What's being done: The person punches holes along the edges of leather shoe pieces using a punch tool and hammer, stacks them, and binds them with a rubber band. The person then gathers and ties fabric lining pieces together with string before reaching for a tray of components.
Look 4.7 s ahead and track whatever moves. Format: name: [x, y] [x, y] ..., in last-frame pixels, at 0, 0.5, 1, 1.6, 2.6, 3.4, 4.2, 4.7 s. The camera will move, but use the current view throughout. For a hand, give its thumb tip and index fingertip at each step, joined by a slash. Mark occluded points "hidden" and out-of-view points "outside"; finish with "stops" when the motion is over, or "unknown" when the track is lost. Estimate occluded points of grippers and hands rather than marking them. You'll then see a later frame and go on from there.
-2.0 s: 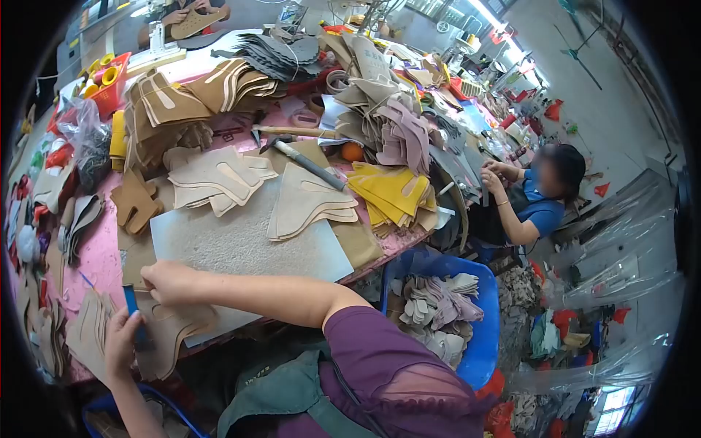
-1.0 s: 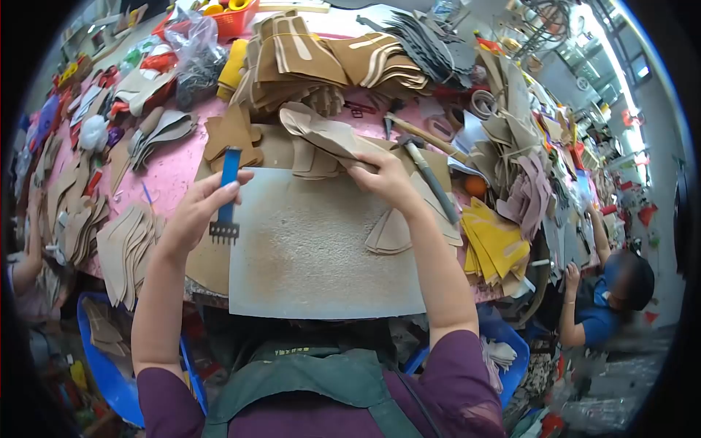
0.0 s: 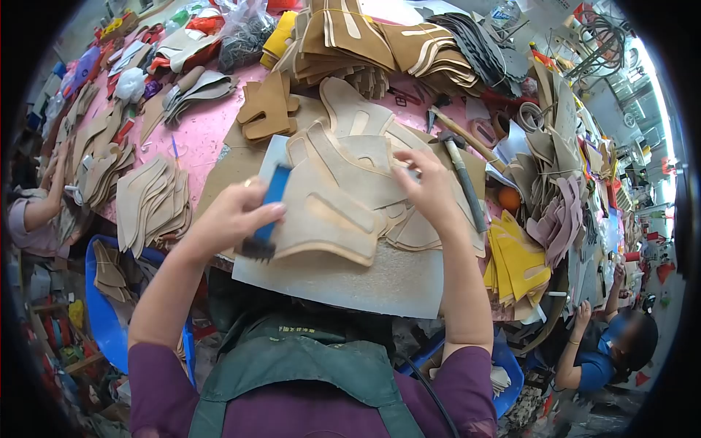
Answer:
blue multi-prong punch tool: [269, 211] [250, 258] [260, 260] [253, 278] [219, 240] [303, 131] [314, 130] [313, 136]
hammer with curved black head: [462, 178] [462, 178] [462, 178] [462, 178] [462, 178] [476, 154] [374, 184] [520, 125]
beige slotted leather shoe piece: [320, 222] [308, 244] [312, 237] [310, 246] [305, 258] stops
beige slotted leather shoe piece: [356, 170] [341, 172] [376, 140] [399, 114] [285, 193] stops
left hand: [280, 211]/[271, 222] [257, 259]/[257, 267] [264, 261]/[267, 265] [260, 285]/[263, 293] [225, 246]/[238, 245] [303, 138]/[311, 134] [309, 144]/[319, 137] [303, 153]/[313, 144]
right hand: [398, 172]/[399, 155] [348, 181]/[365, 172] [390, 148]/[397, 148] [417, 126]/[416, 125] [373, 191]/[377, 175] [474, 169]/[477, 166] [368, 207]/[380, 203] [615, 81]/[573, 77]

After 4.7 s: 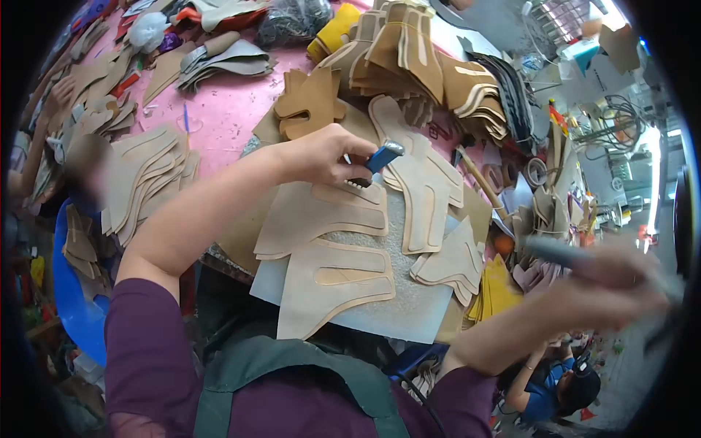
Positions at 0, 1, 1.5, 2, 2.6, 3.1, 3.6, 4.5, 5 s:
blue multi-prong punch tool: [375, 164] [372, 185] [374, 192] [366, 199] [327, 153] [339, 194] [351, 217] [380, 242] [374, 258]
hammer with curved black head: [586, 261] [415, 246] [611, 323] [410, 248] [411, 249] [413, 251] [421, 252] [420, 284] [468, 281]
left hand: [360, 179]/[373, 172] [367, 198]/[374, 192] [364, 209]/[371, 204] [360, 210]/[370, 205] [330, 158]/[339, 150] [342, 200]/[348, 190] [359, 233]/[361, 220] [366, 258]/[377, 250] [365, 266]/[372, 262]
right hand: [642, 264]/[625, 248] [409, 266]/[418, 268] [652, 348]/[636, 358] [405, 269]/[409, 272] [405, 267]/[410, 271] [405, 267]/[411, 271] [417, 273]/[417, 272] [411, 304]/[415, 307] [457, 308]/[444, 315]

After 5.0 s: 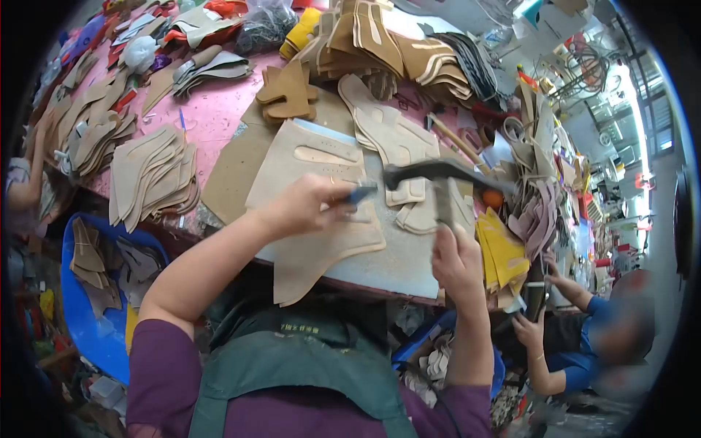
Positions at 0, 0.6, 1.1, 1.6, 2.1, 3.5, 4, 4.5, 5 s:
blue multi-prong punch tool: [353, 197] [355, 207] [360, 207] [369, 224] [309, 193] [252, 173] [273, 165] [118, 167] [276, 174]
hammer with curved black head: [442, 197] [408, 234] [411, 249] [519, 222] [403, 254] [453, 209] stops
beige slotted leather shoe piece: [318, 243] [318, 243] [318, 243] [318, 243] [318, 243] [304, 159] [315, 156] [151, 168] [148, 164]
left hand: [346, 206]/[351, 201] [354, 222]/[361, 215] [357, 223]/[359, 218] [357, 239]/[356, 235] [315, 197]/[321, 188] [258, 178]/[257, 180] [276, 166]/[268, 167] [119, 160]/[120, 155] [285, 179]/[288, 171]
right hand: [440, 228]/[433, 246] [406, 258]/[416, 262] [409, 273]/[420, 277] [554, 302]/[530, 295] [405, 277]/[416, 279] [381, 213]/[382, 208] [383, 213]/[386, 209] [387, 209]/[389, 205] [405, 178]/[411, 170]

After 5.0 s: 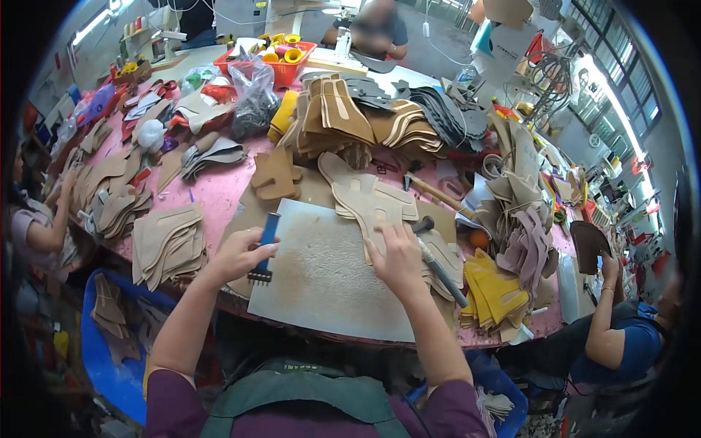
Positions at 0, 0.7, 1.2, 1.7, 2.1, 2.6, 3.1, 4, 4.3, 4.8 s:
blue multi-prong punch tool: [265, 247] [233, 236] [311, 274] [282, 292] [264, 267] [290, 254] [292, 204] [326, 207] [325, 210] [326, 213]
hammer with curved black head: [436, 263] [436, 263] [436, 263] [436, 263] [436, 263] [436, 263] [420, 247] [370, 253] [415, 192] [395, 220]
beige slotted leather shoe piece: [372, 210] [307, 268] [318, 289] [309, 310] stops
beige slotted leather shoe piece: hidden [350, 185] [355, 185] [278, 237] [290, 242] stops
left hand: [272, 251]/[276, 244] [243, 240]/[253, 237] [311, 285]/[312, 277] [285, 301]/[294, 294] [271, 267]/[283, 263] [295, 255]/[300, 254] [297, 209]/[300, 210] [322, 218]/[327, 214] [316, 220]/[321, 215] [316, 225]/[324, 220]
right hand: [373, 240]/[378, 231] [335, 254]/[327, 249] [334, 183]/[342, 180] [304, 236]/[292, 225] [388, 264]/[380, 251] [395, 290]/[391, 278] [428, 261]/[429, 245] [365, 267]/[372, 258] [406, 224]/[405, 224] [380, 236]/[388, 244]

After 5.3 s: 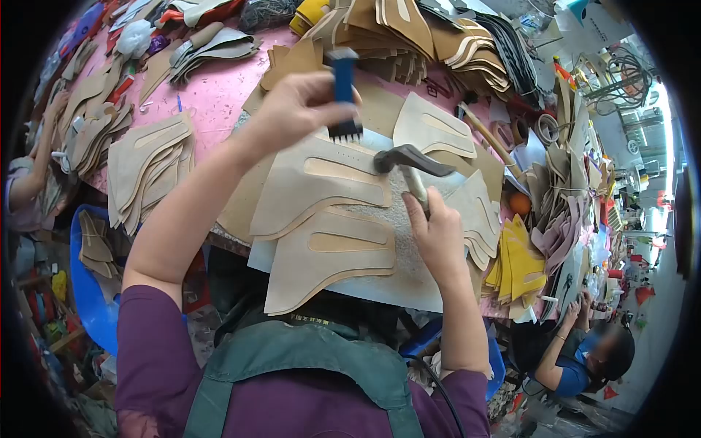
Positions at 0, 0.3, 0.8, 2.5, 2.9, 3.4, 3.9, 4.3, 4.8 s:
blue multi-prong punch tool: [344, 96] [365, 154] [368, 164] [375, 210] [369, 214] [370, 233] [375, 245] [369, 253] [261, 258]
hammer with curved black head: [414, 184] [415, 217] [592, 292] [601, 383] [418, 255] [421, 285] [548, 387] [479, 275] [425, 272]
left hand: [352, 113]/[359, 102] [364, 171]/[372, 165] [356, 184]/[363, 176] [361, 231]/[373, 222] [361, 230]/[369, 225] [369, 252]/[379, 241] [365, 266]/[372, 256] [365, 273]/[375, 263] [266, 260]/[273, 252]
right hand: [405, 203]/[419, 207] [405, 233]/[420, 230] [609, 259]/[594, 268] [633, 368]/[608, 372] [422, 274]/[430, 283] [414, 300]/[427, 297] [567, 370]/[548, 372] [448, 306]/[449, 299] [425, 291]/[434, 290]

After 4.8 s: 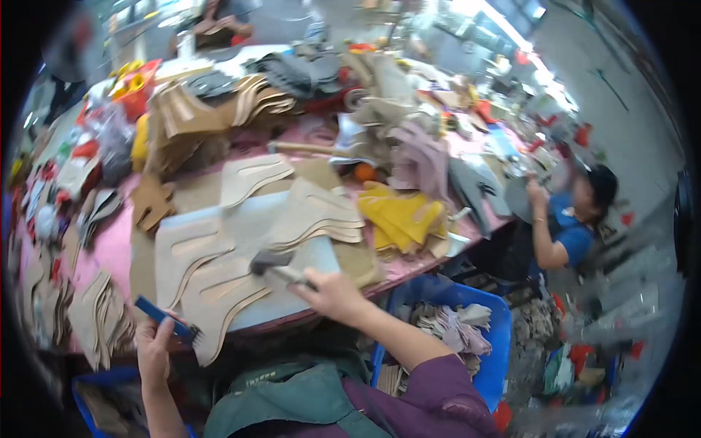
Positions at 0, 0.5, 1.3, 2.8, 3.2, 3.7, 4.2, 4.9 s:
blue multi-prong punch tool: [168, 321] [195, 352] [152, 283] [232, 177] [244, 169] [230, 152] [156, 248] [272, 190]
hammer with curved black head: [287, 274] [295, 183] [299, 153] [317, 163] [317, 163] [317, 163] [317, 163] [310, 156]
beige slotted leather shoe piece: [219, 299] [219, 299] [181, 248] [94, 300] stops
beige slotted leather shoe piece: [252, 178] [252, 178] [252, 178] [260, 173] [265, 172] [248, 163] [189, 250] [194, 215]
beige slotted leather shoe piece: [313, 212] [313, 212] [313, 212] [307, 208] [307, 194] [230, 271] stops
left hand: [169, 320]/[174, 315] [204, 353]/[208, 352] [157, 281]/[159, 282] [241, 173]/[238, 182] [252, 163]/[246, 172] [236, 149]/[233, 158] [159, 241]/[162, 248] [274, 192]/[276, 195]
right hand: [297, 286]/[309, 282] [300, 192]/[317, 189] [303, 164]/[319, 164] [314, 226]/[305, 212] [314, 205]/[307, 189] [305, 230]/[294, 211] [301, 215]/[284, 198] [317, 164]/[323, 156]

